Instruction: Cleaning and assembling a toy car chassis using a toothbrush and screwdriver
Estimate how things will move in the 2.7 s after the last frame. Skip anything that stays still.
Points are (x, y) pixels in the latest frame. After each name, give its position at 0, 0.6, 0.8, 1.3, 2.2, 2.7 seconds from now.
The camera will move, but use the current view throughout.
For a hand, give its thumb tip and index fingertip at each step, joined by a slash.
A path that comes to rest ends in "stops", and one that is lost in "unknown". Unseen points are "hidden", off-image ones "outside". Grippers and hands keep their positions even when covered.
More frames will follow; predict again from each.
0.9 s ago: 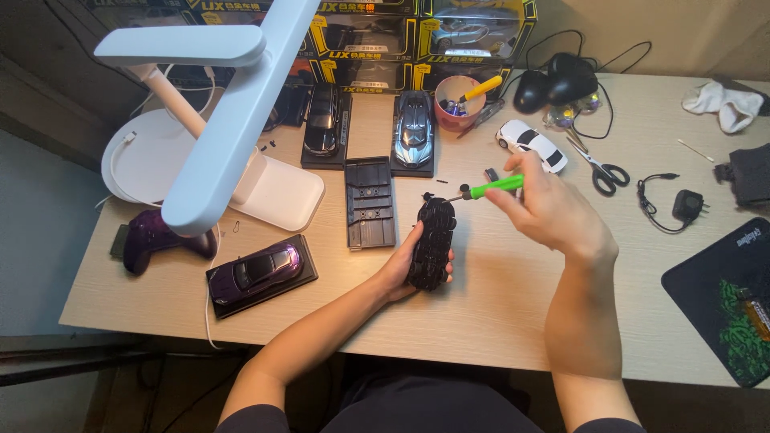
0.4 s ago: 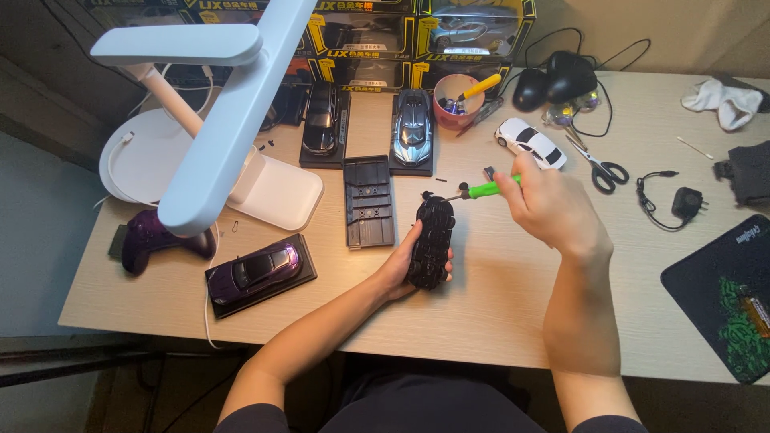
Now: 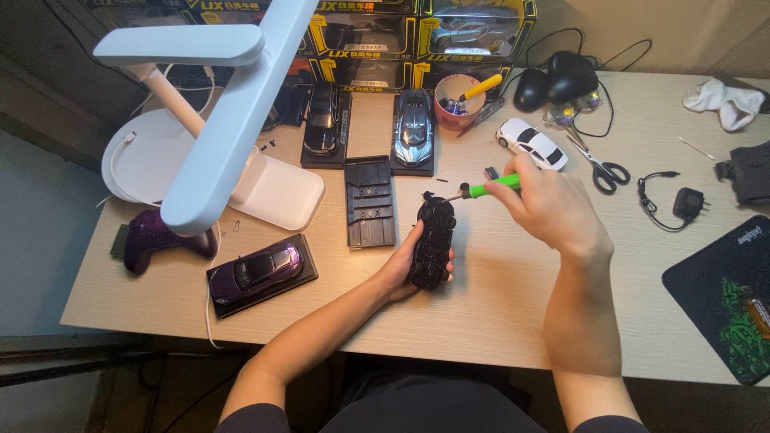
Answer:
black toy car: (432, 244) (432, 244) (432, 243) (428, 241) (410, 226) (412, 226)
green-handled screwdriver: (490, 186) (488, 190) (490, 191) (482, 187) (448, 212) (448, 213)
left hand: (421, 217)/(453, 248) (423, 218)/(454, 247) (424, 219)/(454, 247) (418, 216)/(449, 242) (388, 205)/(434, 223) (393, 207)/(431, 217)
right hand: (491, 185)/(513, 175) (491, 195)/(504, 182) (491, 192)/(504, 183) (481, 195)/(494, 176) (456, 216)/(456, 207) (456, 223)/(459, 204)

